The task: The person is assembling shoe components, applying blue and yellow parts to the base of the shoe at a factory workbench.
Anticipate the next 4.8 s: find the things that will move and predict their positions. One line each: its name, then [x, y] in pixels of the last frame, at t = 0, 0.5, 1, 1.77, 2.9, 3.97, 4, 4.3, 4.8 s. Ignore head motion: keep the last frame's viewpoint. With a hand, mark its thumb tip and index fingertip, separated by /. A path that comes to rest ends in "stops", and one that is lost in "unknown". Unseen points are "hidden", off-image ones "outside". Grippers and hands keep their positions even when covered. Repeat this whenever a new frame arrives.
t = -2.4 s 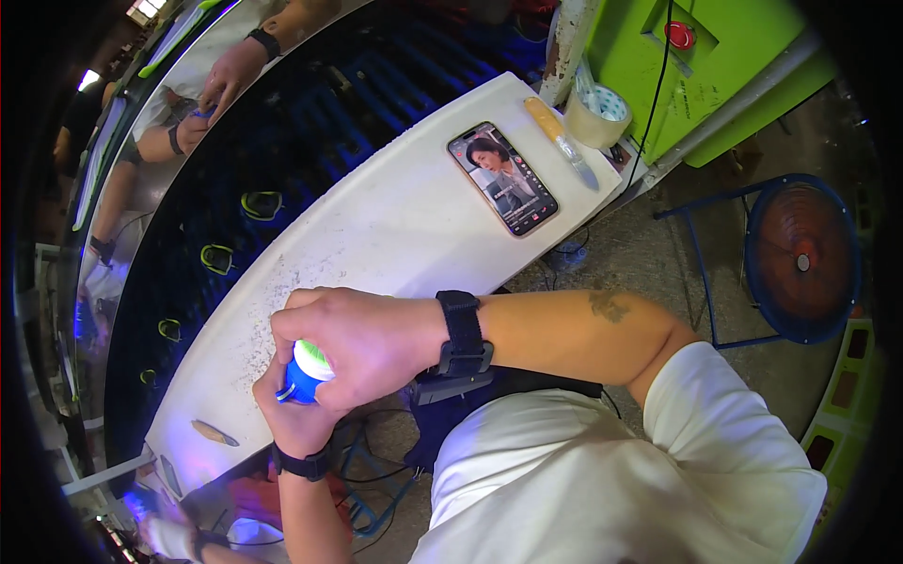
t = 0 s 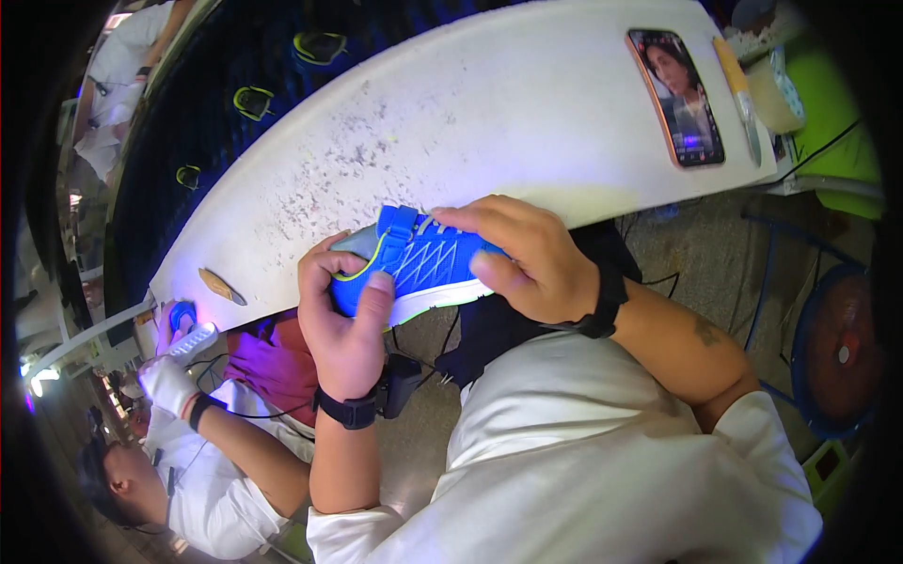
blue shoe upper with yellow laces: [319, 44] [308, 49] [354, 46] [282, 86] [486, 215] [530, 300] [530, 300] [531, 297] [571, 257]
white and lime green sole: hidden hidden hidden hidden [575, 305] [555, 400] [554, 400] [559, 399] [620, 357]
left hand: [388, 281]/[355, 265] [320, 43]/[314, 63] [335, 63]/[327, 61] [276, 86]/[274, 75] [498, 250]/[471, 182] [553, 403]/[506, 389] [553, 405]/[505, 392] [555, 397]/[505, 391] [618, 359]/[576, 350]

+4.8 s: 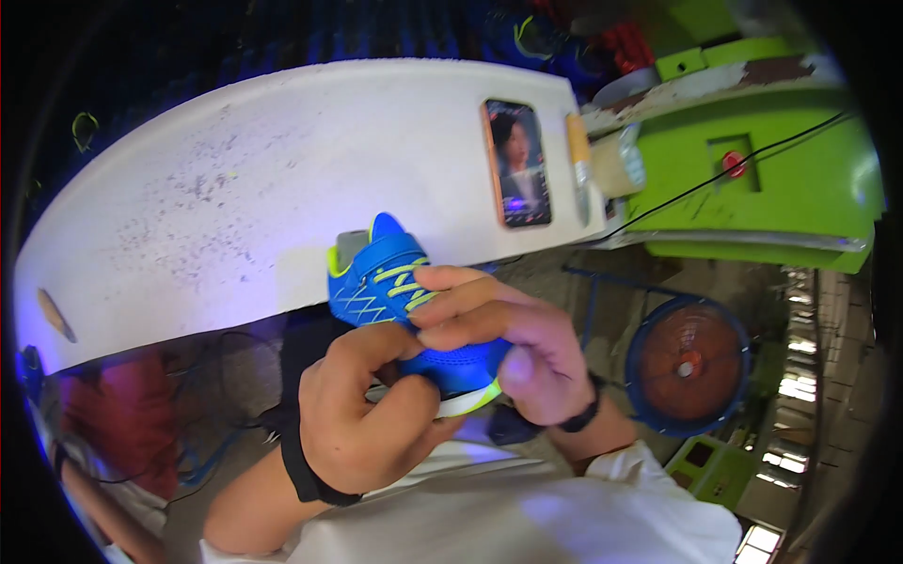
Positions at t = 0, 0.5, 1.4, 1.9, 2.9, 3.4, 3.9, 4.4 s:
blue shoe upper with yellow laces: [405, 307] [450, 279] [358, 324] [327, 355] [245, 339] [263, 245] [202, 310] [154, 318]
white and lime green sole: [463, 402] [477, 333] [378, 392] [352, 434] [272, 388] [302, 286] [218, 274] [167, 285]
left hand: [458, 404]/[416, 399] [422, 343]/[402, 326] [432, 416]/[355, 320] [384, 497]/[274, 409] [259, 425]/[183, 386] [250, 380]/[160, 256] [241, 332]/[172, 234] [221, 327]/[173, 251]
right hand: [502, 378]/[432, 334] [572, 277]/[517, 295] [702, 323]/[423, 299] [348, 428]/[374, 379] [290, 380]/[294, 338] [346, 255]/[327, 175] [232, 391]/[171, 146] [191, 346]/[153, 267]

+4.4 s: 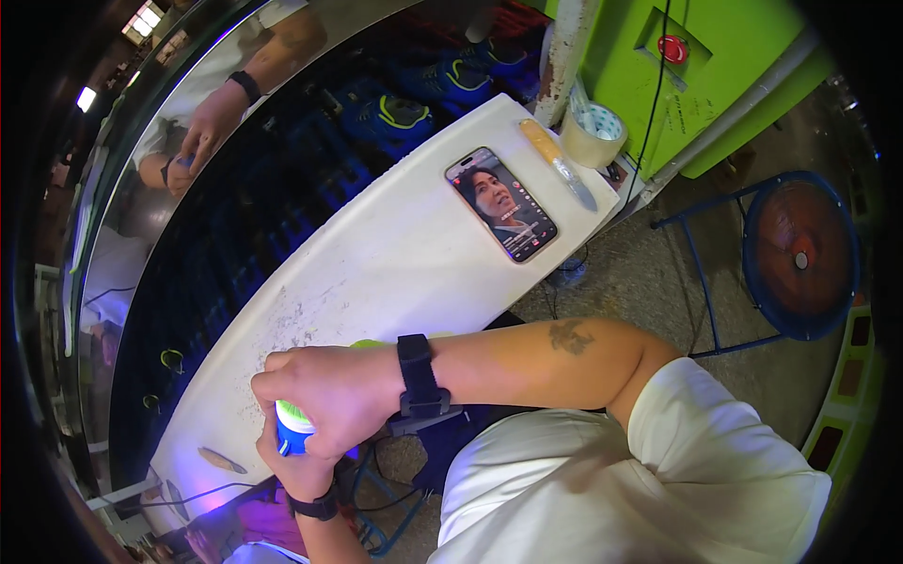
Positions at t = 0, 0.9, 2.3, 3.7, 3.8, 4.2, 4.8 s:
blue shoe upper with yellow laces: [291, 436] [332, 393] [357, 427] hidden hidden hidden hidden
white and lime green sole: [293, 416] [342, 360] [386, 441] hidden hidden hidden hidden
left hand: [339, 427]/[292, 394] [374, 402]/[322, 383] [370, 451]/[320, 445] [347, 393]/[325, 390] [351, 385]/[330, 382] [360, 397]/[347, 391] [498, 435]/[461, 388]
right hand: [317, 443]/[279, 410] [313, 387]/[271, 341] [396, 446]/[361, 389] unknown

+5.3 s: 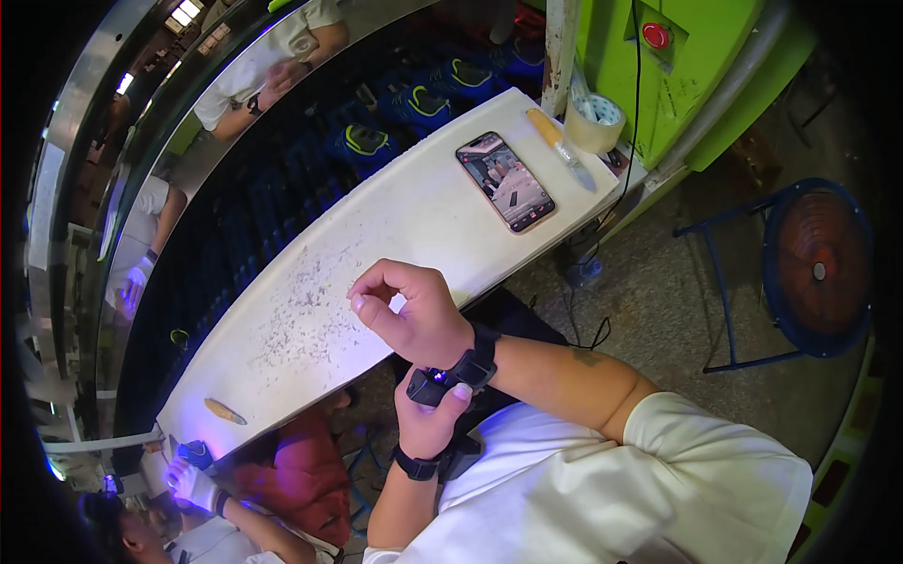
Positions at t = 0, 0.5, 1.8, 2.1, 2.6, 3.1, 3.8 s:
left hand: [471, 391]/[459, 364] [464, 388]/[449, 361] [475, 380]/[438, 349] [472, 388]/[460, 366] [475, 383]/[461, 375] [480, 406]/[469, 375] [478, 415]/[475, 401]
right hand: [356, 302]/[357, 299] [340, 308]/[342, 303] [364, 294]/[365, 290] [369, 283]/[369, 278] [358, 298]/[361, 292] [358, 298]/[359, 293] [352, 334]/[354, 326]

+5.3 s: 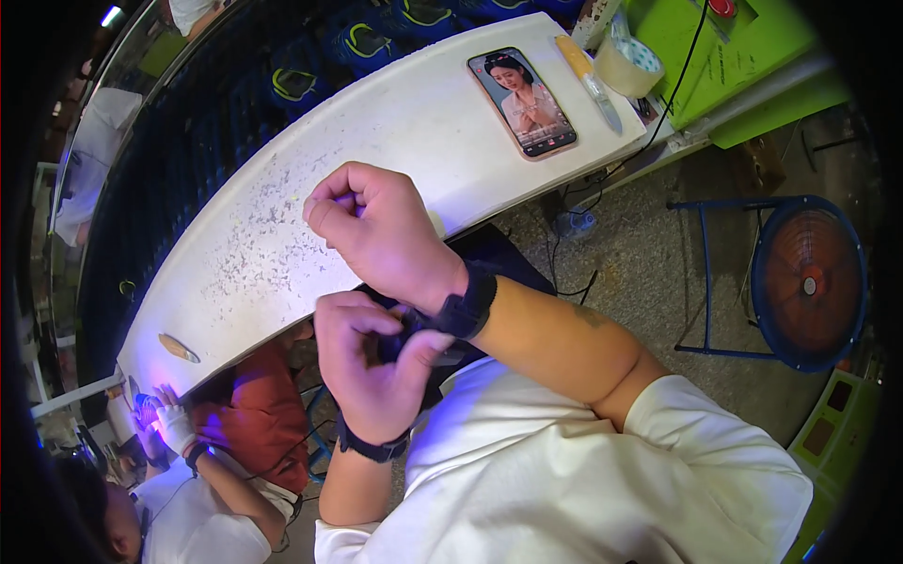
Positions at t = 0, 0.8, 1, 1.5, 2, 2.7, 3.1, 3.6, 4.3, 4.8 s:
left hand: [447, 331]/[395, 318] [418, 320]/[408, 306] [412, 317]/[416, 299] [426, 334]/[402, 291] [229, 254]/[261, 244] [253, 209]/[268, 209] [278, 184]/[287, 194] [251, 239]/[266, 249] [510, 322]/[488, 286] [496, 332]/[483, 300]
right hand: [310, 209]/[313, 212] [308, 205]/[314, 201] [304, 206]/[310, 202] [321, 213]/[327, 208] [369, 414]/[342, 341] [372, 380]/[360, 311] [378, 367]/[368, 307] [378, 366]/[362, 305] [364, 216]/[369, 190] [370, 223]/[375, 211]

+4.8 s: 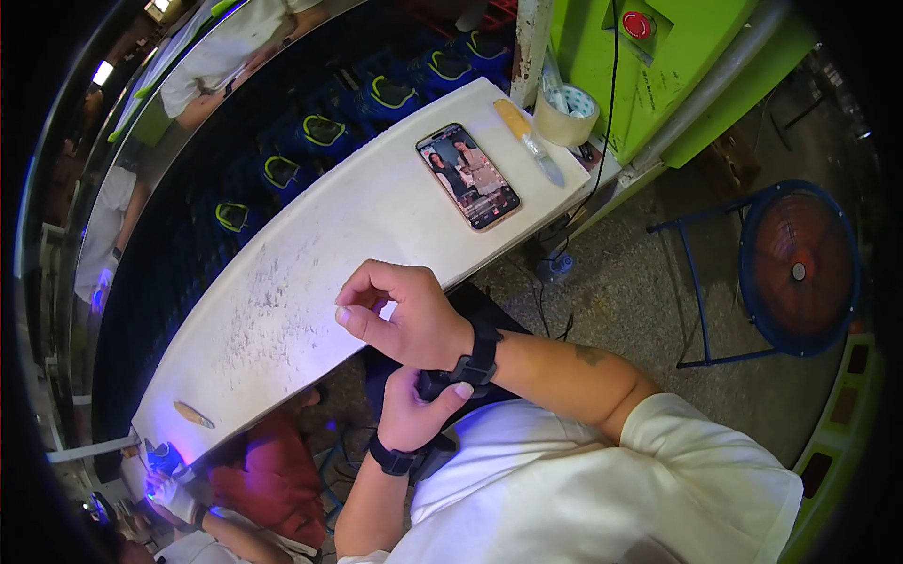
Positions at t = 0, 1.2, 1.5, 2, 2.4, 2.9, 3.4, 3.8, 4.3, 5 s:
blue shoe upper with yellow laces: [279, 172] [248, 200] [253, 234] [277, 332] [277, 332] [277, 332] [284, 327] [261, 322] [305, 319] [302, 325]
white and lime green sole: hidden hidden hidden hidden [107, 105] [183, 132] [368, 212] [428, 295] [356, 363] [361, 362]
left hand: [466, 390]/[455, 362] [268, 205]/[261, 203] [226, 277]/[228, 249] [296, 381]/[257, 346] [304, 362]/[262, 348] [297, 361]/[260, 342] [359, 378]/[321, 340] [222, 321]/[229, 297] [299, 345]/[295, 300] [351, 386]/[331, 380]
right hand: [342, 314]/[347, 301] [391, 298]/[399, 284] [403, 292]/[409, 279] [393, 276]/[400, 269] [128, 97]/[145, 76] [110, 125]/[119, 102] [418, 187]/[414, 174] [427, 316]/[431, 286] [344, 366]/[361, 345] [350, 375]/[368, 353]

